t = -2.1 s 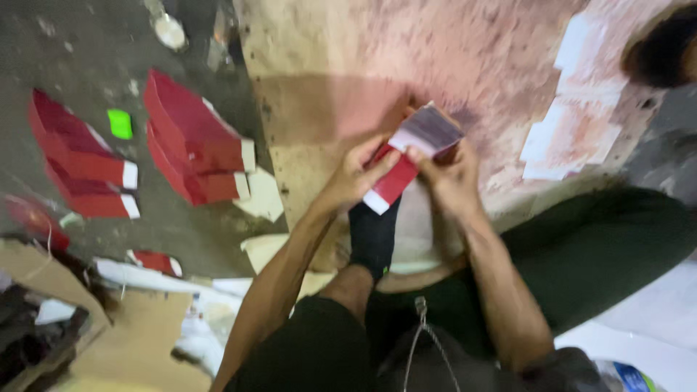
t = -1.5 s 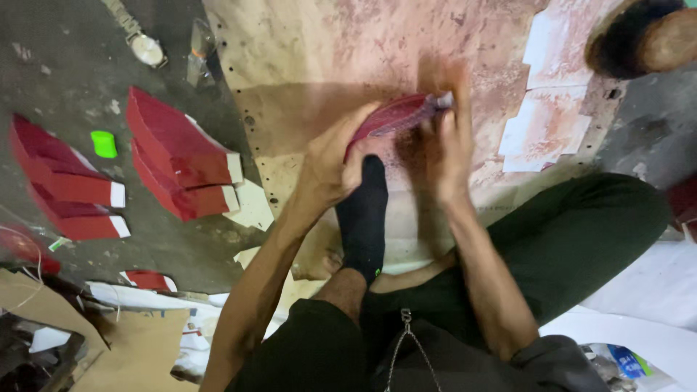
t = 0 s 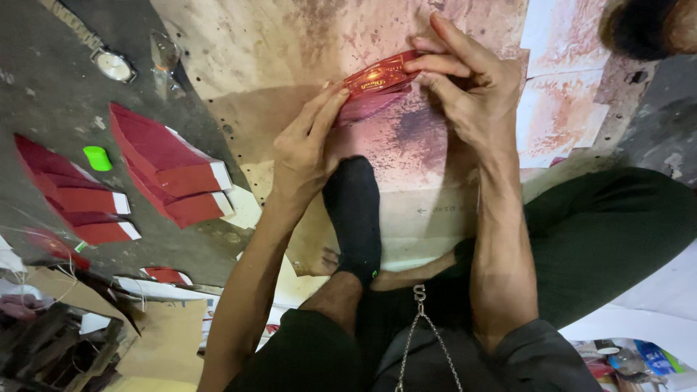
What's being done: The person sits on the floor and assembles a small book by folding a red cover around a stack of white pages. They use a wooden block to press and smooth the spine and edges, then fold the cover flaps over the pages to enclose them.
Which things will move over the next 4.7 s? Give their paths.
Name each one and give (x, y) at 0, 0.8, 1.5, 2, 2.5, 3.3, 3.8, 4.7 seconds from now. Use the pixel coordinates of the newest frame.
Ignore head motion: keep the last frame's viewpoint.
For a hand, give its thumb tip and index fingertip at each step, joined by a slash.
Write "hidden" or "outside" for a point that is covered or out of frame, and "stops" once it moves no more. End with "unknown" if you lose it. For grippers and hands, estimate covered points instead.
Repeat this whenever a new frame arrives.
stack of red and white paper sheets: (379, 87) (427, 49) (438, 56) (434, 72) (444, 58) (422, 50) (415, 58) (449, 48)
round wooden block with black base: (653, 27) (653, 27) (653, 27) (653, 27) (659, 37) outside (450, 69) (523, 109)
left hand: (329, 137)/(345, 93) (427, 56)/(440, 18) (403, 100)/(429, 57) (416, 94)/(433, 53) (420, 84)/(427, 46) (402, 85)/(398, 11) (412, 91)/(401, 6) (420, 81)/(403, 9)
right hand: (424, 71)/(441, 17) (406, 78)/(499, 3) (450, 70)/(554, 19) (447, 72)/(577, 20) (659, 45)/outside outside (431, 91)/(481, 42) (488, 96)/(530, 24)

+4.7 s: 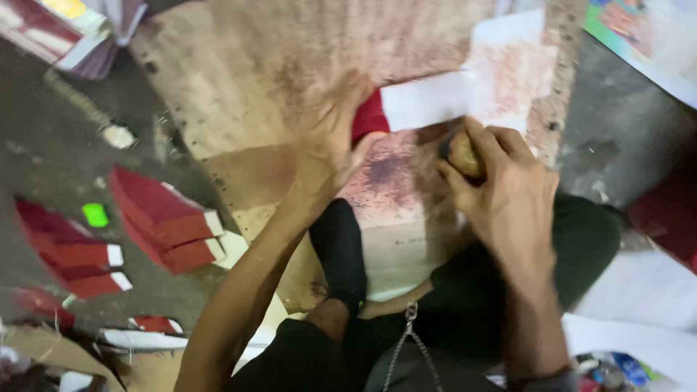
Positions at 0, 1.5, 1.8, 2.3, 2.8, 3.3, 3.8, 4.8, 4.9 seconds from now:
stack of red and white paper sheets: (401, 107) (403, 109) (406, 118) (367, 126) (402, 114) (400, 114) (424, 120) (368, 183) (351, 194)
stack of red and white paper sheets: hidden hidden hidden hidden hidden (308, 83) (268, 122) stops
round wooden block with black base: (465, 152) (428, 138) (488, 126) (395, 92) (557, 82) (541, 60) stops
left hand: (382, 134)/(356, 83) (383, 142)/(366, 88) (384, 142)/(366, 91) (385, 148)/(355, 89) (388, 145)/(375, 119) (298, 87)/(300, 62) (389, 127)/(398, 90) (371, 199)/(360, 168) (358, 198)/(346, 171)
right hand: (437, 144)/(457, 88) (408, 129)/(437, 92) (453, 97)/(494, 61) (395, 101)/(424, 54) (524, 85)/(556, 56) (380, 149)/(475, 72) (475, 146)/(519, 108) (386, 197)/(395, 187) (381, 205)/(387, 198)

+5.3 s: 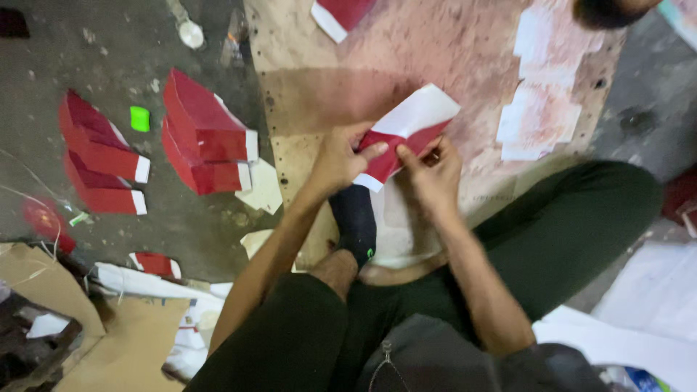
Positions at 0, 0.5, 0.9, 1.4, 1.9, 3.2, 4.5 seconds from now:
stack of red and white paper sheets: (403, 135) (387, 137) (395, 146) (402, 147) (397, 153) (389, 145) (387, 153)
left hand: (383, 150)/(385, 132) (354, 148)/(372, 130) (364, 197)/(383, 160) (382, 185)/(387, 147) (383, 184)/(386, 146) (387, 182)/(384, 144) (388, 186)/(382, 151)
right hand: (401, 147)/(414, 148) (448, 167)/(449, 166) (422, 129)/(431, 114) (434, 131)/(445, 120) (418, 135)/(426, 124) (412, 131)/(425, 115) (415, 133)/(420, 123)

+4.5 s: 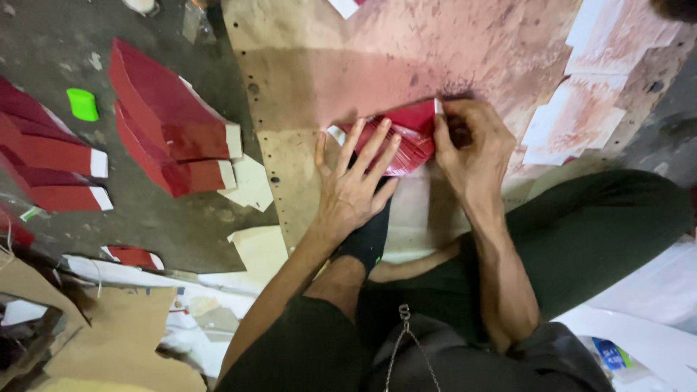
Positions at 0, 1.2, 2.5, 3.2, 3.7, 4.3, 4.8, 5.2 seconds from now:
stack of red and white paper sheets: (401, 137) (393, 130) (395, 128) (395, 116) (393, 110) (391, 128) stops
left hand: (397, 174)/(396, 135) (397, 172)/(392, 132) (398, 167)/(388, 129) (400, 162)/(389, 124) (398, 164)/(385, 125) (395, 164)/(380, 124) stops
right hand: (438, 116)/(446, 104) (419, 129)/(434, 104) (411, 126)/(430, 103) (409, 127)/(427, 94) (411, 112)/(428, 89) (420, 107)/(426, 91) (403, 126)/(419, 106) (419, 113)/(427, 95)

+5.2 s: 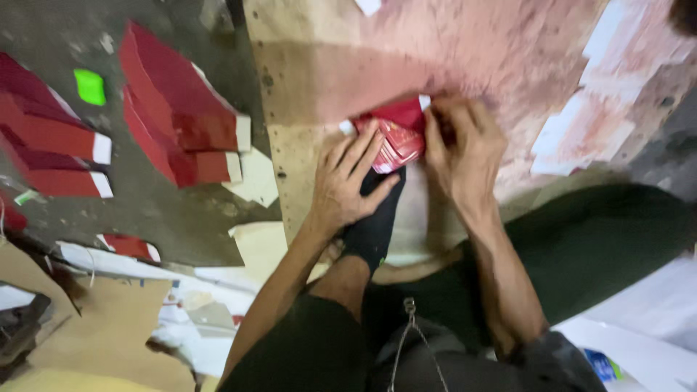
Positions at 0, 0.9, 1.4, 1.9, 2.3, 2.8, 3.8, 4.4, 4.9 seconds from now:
stack of red and white paper sheets: (392, 133) (390, 128) (392, 131) (392, 125) (394, 120) (395, 120) (437, 106) (463, 147) (463, 147)
stack of red and white paper sheets: (369, 5) (369, 5) (369, 5) (369, 5) (369, 5) (369, 5) (369, 5) outside outside
left hand: (395, 175)/(379, 132) (394, 173)/(374, 126) (396, 173)/(374, 125) (392, 172)/(373, 127) (394, 176)/(369, 131) (393, 170)/(369, 127) (425, 175)/(436, 114) outside outside
right hand: (421, 121)/(430, 104) (418, 115)/(428, 102) (422, 114)/(423, 99) (413, 116)/(414, 102) (388, 143)/(409, 106) (390, 141)/(411, 111) (449, 130)/(469, 104) outside (480, 123)/(499, 98)

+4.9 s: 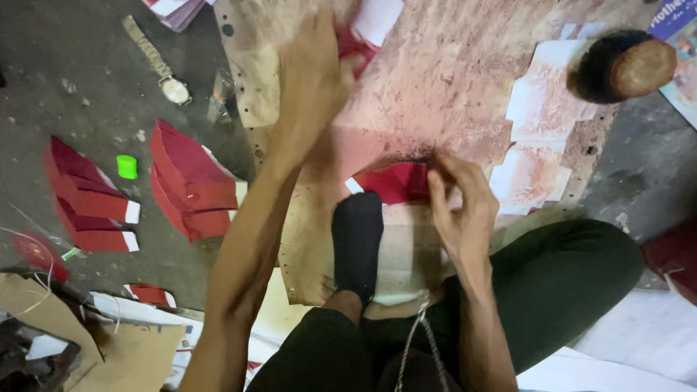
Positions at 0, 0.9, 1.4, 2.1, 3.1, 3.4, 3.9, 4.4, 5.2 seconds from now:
stack of red and white paper sheets: (362, 33) (374, 201) (392, 190) (389, 185) (388, 203) (382, 196) (382, 194) (385, 204) (382, 197)
left hand: (362, 55)/(339, 25) (368, 216)/(365, 195) (377, 187)/(387, 163) (365, 217)/(380, 196) (381, 233)/(379, 203) (379, 233)/(380, 204) (381, 234)/(381, 205) (382, 238)/(377, 208) (378, 232)/(376, 203)
right hand: (432, 172)/(442, 153) (388, 207)/(399, 212) (397, 202)/(409, 198) (417, 182)/(418, 170) (410, 190)/(418, 181) (408, 197)/(416, 181) (404, 193)/(417, 182) (411, 193)/(421, 185) (406, 196)/(420, 183)

